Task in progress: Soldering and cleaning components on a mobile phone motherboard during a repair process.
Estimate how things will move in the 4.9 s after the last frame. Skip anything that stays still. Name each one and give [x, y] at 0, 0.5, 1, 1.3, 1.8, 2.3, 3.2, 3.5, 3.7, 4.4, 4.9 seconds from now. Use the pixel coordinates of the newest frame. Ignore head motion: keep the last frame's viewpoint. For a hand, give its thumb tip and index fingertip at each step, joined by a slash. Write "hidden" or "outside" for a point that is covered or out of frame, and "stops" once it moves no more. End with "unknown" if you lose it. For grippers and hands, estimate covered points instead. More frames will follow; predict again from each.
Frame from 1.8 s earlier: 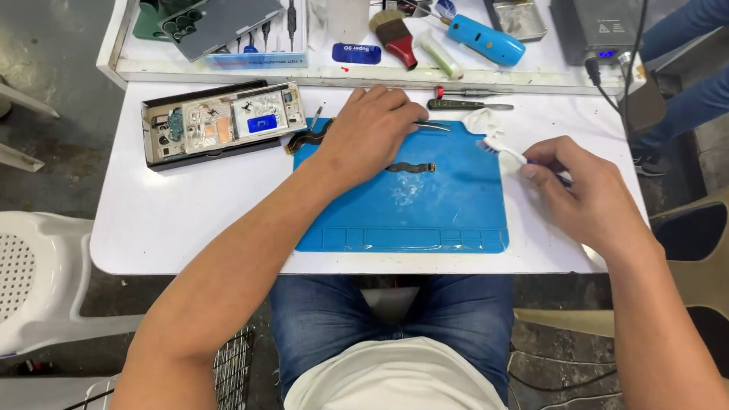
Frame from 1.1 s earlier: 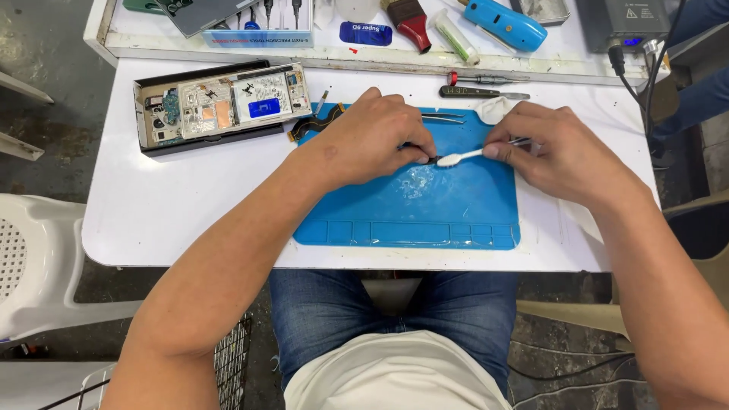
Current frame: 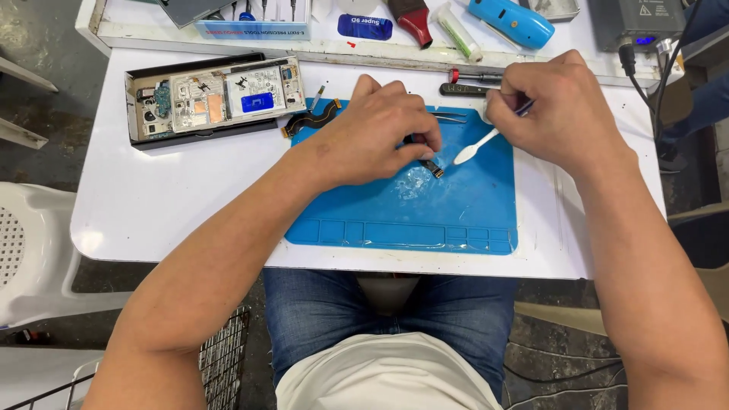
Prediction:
white and purple toothbrush: [508, 123] [488, 131] [482, 133] [483, 131] [481, 136] [474, 145] [474, 146] [480, 139] [476, 139] [541, 102] [530, 146]
left hand: [432, 155]/[430, 158] [430, 164]/[430, 163] [430, 163]/[427, 163] [431, 164]/[427, 163] [431, 165]/[429, 162] [429, 165]/[427, 164] [430, 167]/[429, 163] [430, 163]/[427, 164] [431, 164]/[427, 164] [429, 164]/[433, 163] [433, 174]/[432, 173]
right hand: [497, 96]/[525, 114] [482, 109]/[495, 131] [480, 110]/[495, 128] [490, 100]/[512, 121] [487, 106]/[501, 129] [468, 123]/[482, 140] [469, 120]/[488, 138] [489, 108]/[508, 127] [485, 106]/[505, 127] [543, 61]/[567, 84] [531, 121]/[543, 126]

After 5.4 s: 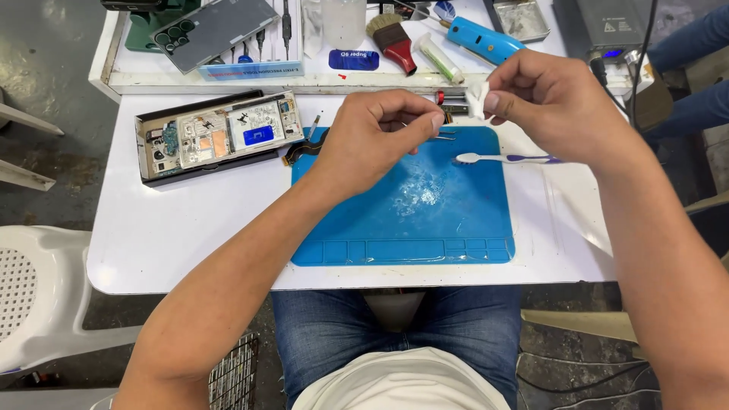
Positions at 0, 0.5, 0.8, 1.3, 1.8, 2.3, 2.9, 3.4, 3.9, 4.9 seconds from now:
black wavy flex cable: [419, 117] [426, 120] [431, 115] [441, 115] [451, 114] [441, 149] stops
crumpled white tissue: [478, 99] [457, 116] [448, 130] [465, 114] [455, 131] stops
right hand: [485, 99]/[488, 96] [462, 113]/[451, 105] [456, 113]/[457, 123] [474, 98]/[465, 93] [459, 121]/[463, 108] [461, 120]/[462, 108] stops

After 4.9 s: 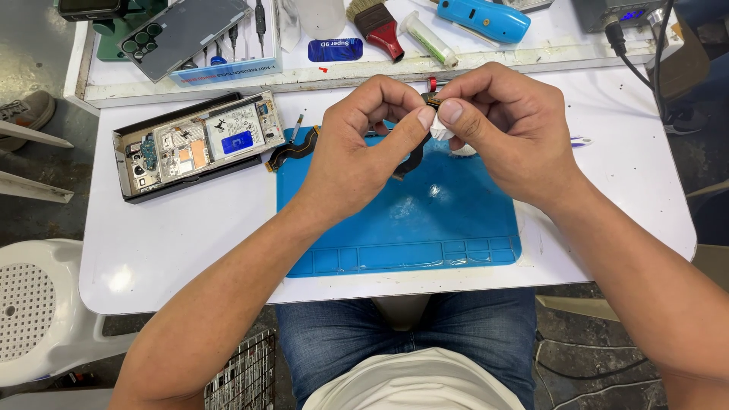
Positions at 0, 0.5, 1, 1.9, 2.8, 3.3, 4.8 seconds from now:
black wavy flex cable: [419, 146] [421, 120] [417, 175] [405, 193] stops
crumpled white tissue: [442, 129] [458, 101] [487, 108] [486, 119] stops
gray soldering iron: hidden hidden hidden hidden [561, 184] [554, 186] [533, 201]
left hand: [428, 114]/[422, 119] [423, 121]/[416, 124] [424, 147]/[436, 141] [418, 163]/[428, 161] [408, 179]/[408, 180] [400, 170]/[395, 181] [403, 171]/[395, 184]
right hand: [443, 108]/[441, 101] [460, 101]/[454, 81] [486, 103]/[483, 102] unknown

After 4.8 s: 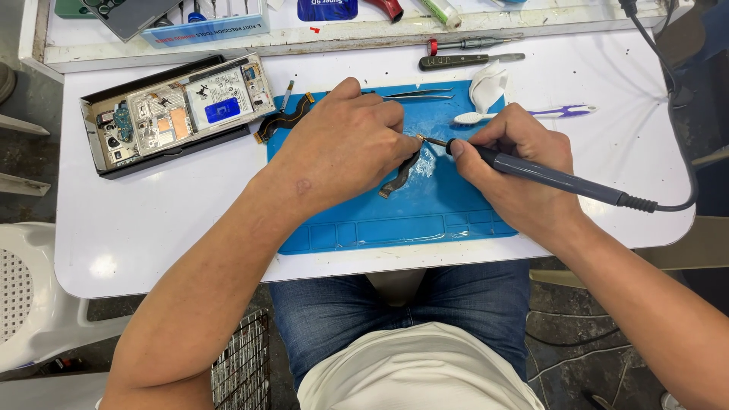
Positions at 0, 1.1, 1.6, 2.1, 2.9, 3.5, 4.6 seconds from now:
left hand: [399, 144]/[390, 157] [399, 144]/[392, 157] [401, 143]/[392, 156] [400, 143]/[389, 157] [401, 142]/[388, 158] [402, 143]/[389, 158] [414, 161]/[415, 122]
right hand: [457, 145]/[476, 154] [457, 143]/[475, 152] [456, 143]/[476, 152] [458, 141]/[476, 153] [458, 142]/[478, 153] [458, 143]/[476, 152] outside

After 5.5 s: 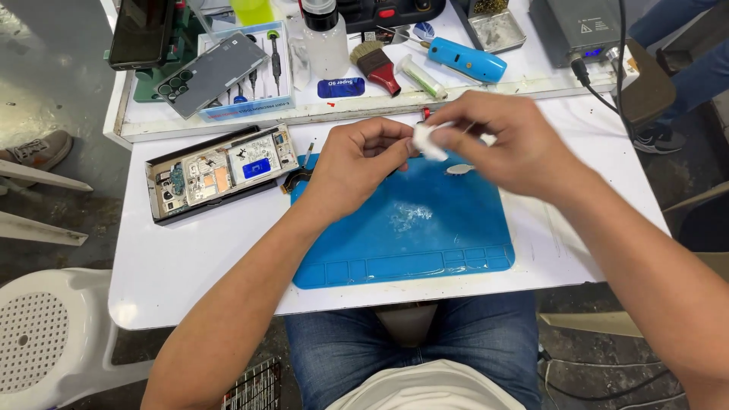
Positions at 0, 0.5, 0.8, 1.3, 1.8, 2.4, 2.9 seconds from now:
right hand: [437, 138]/[433, 126] [421, 129]/[417, 125] [423, 128]/[422, 128] [426, 130]/[422, 123] [420, 138]/[418, 123] [425, 131]/[425, 129] [430, 139]/[426, 133]

